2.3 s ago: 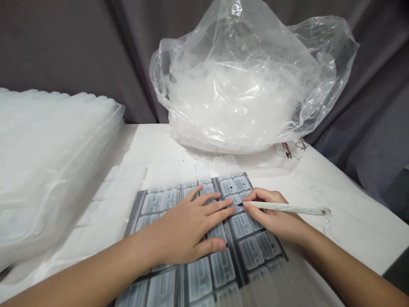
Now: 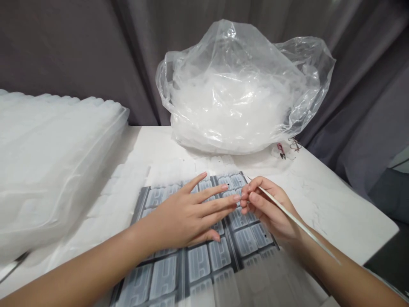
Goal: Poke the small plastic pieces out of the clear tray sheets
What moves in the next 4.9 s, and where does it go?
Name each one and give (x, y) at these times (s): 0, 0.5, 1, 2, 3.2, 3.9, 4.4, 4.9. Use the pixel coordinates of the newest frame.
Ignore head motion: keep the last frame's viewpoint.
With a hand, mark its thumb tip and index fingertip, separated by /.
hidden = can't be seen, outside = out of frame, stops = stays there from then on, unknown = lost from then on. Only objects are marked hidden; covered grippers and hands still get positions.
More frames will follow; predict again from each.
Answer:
white craft knife: (294, 220) (278, 225) (297, 233) (265, 213) (283, 206) (280, 211) (273, 230) (310, 195)
left hand: (221, 240)/(239, 214) (220, 230)/(237, 214) (221, 243)/(243, 214) (215, 228)/(225, 217) (213, 259)/(234, 226) (212, 255)/(235, 227) (210, 242)/(219, 211) (207, 254)/(222, 222)
right hand: (249, 193)/(249, 195) (237, 201)/(254, 201) (245, 212)/(263, 209) (241, 194)/(256, 197) (253, 218)/(253, 219) (250, 221)/(250, 224) (242, 211)/(240, 217) (276, 183)/(278, 187)

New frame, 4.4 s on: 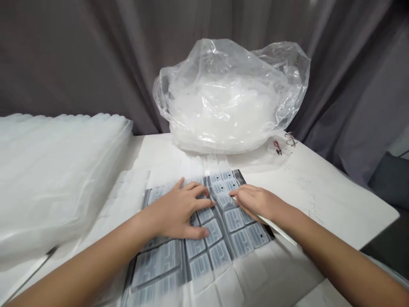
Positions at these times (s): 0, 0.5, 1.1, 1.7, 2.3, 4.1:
white craft knife: (265, 220) (297, 186) (277, 211) (286, 212) (282, 192) (257, 204)
clear plastic tray sheet: (194, 232) (191, 239) (191, 230) (193, 223) (193, 226) (153, 263)
left hand: (208, 233)/(216, 207) (205, 244)/(218, 216) (221, 217)/(227, 206) (229, 211)/(231, 207) (228, 208)/(229, 209) (185, 235)/(199, 234)
right hand: (237, 205)/(235, 210) (266, 177)/(269, 181) (241, 201)/(242, 202) (243, 205)/(244, 198) (250, 213)/(241, 204) (209, 227)/(198, 236)

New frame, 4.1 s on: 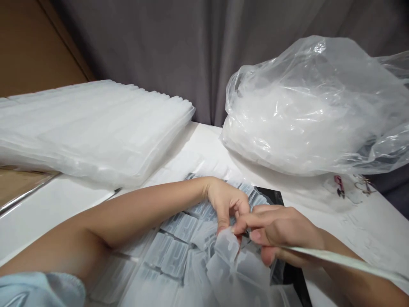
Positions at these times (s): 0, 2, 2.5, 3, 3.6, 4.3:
white craft knife: (336, 258) hidden (323, 261) (313, 239) (354, 231) (310, 301)
clear plastic tray sheet: (189, 247) (186, 248) (187, 247) (198, 240) (223, 242) (224, 242)
left hand: (225, 238)/(231, 240) (223, 237)/(231, 238) (217, 247)/(232, 242) (228, 268)/(239, 236) (259, 245)/(275, 224) (271, 254)/(274, 244)

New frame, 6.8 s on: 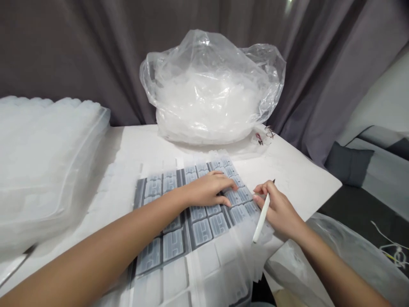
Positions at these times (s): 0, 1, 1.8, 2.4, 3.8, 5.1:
white craft knife: (263, 214) (296, 204) (283, 206) (289, 238) (293, 233) (298, 229)
left hand: (233, 208)/(237, 194) (233, 214)/(241, 203) (233, 217)/(242, 204) (236, 222)/(244, 183) (243, 224)/(238, 182) (252, 225)/(246, 193)
right hand: (254, 199)/(264, 201) (268, 206)/(260, 204) (254, 212)/(249, 215) (263, 200)/(254, 197) (259, 235)/(250, 235) (266, 238)/(260, 235)

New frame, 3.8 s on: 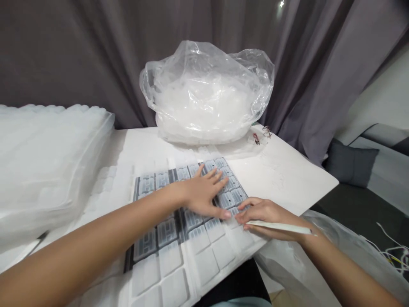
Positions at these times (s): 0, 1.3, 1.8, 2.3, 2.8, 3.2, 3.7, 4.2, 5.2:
white craft knife: (277, 226) (281, 222) (285, 254) (304, 231) (292, 268) (298, 271) (298, 234) (299, 246) (278, 251)
left hand: (231, 218)/(230, 180) (240, 219)/(238, 191) (241, 223)/(238, 190) (246, 229)/(249, 197) (254, 240)/(253, 230) (254, 244)/(253, 227) (246, 243)/(254, 212) (247, 242)/(254, 204) (223, 263)/(242, 204)
right hand: (245, 228)/(238, 229) (251, 231)/(247, 228) (254, 225)/(245, 227) (271, 209)/(271, 209) (259, 241)/(254, 238) (261, 243)/(254, 236) (267, 247)/(268, 245) (263, 247)/(263, 249) (242, 266)/(247, 266)

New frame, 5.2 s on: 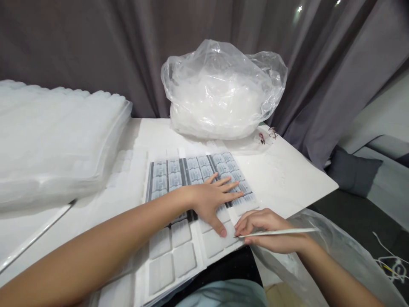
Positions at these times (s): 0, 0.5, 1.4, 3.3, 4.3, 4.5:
white craft knife: (276, 232) (274, 232) (277, 231) (265, 218) (259, 202) (255, 200)
left hand: (226, 239)/(245, 193) (225, 239)/(245, 193) (215, 225)/(230, 178) unknown
right hand: (243, 242)/(248, 242) (242, 244)/(246, 245) (244, 245)/(248, 243) (235, 224)/(234, 225) (228, 202)/(231, 206) (225, 203)/(227, 207)

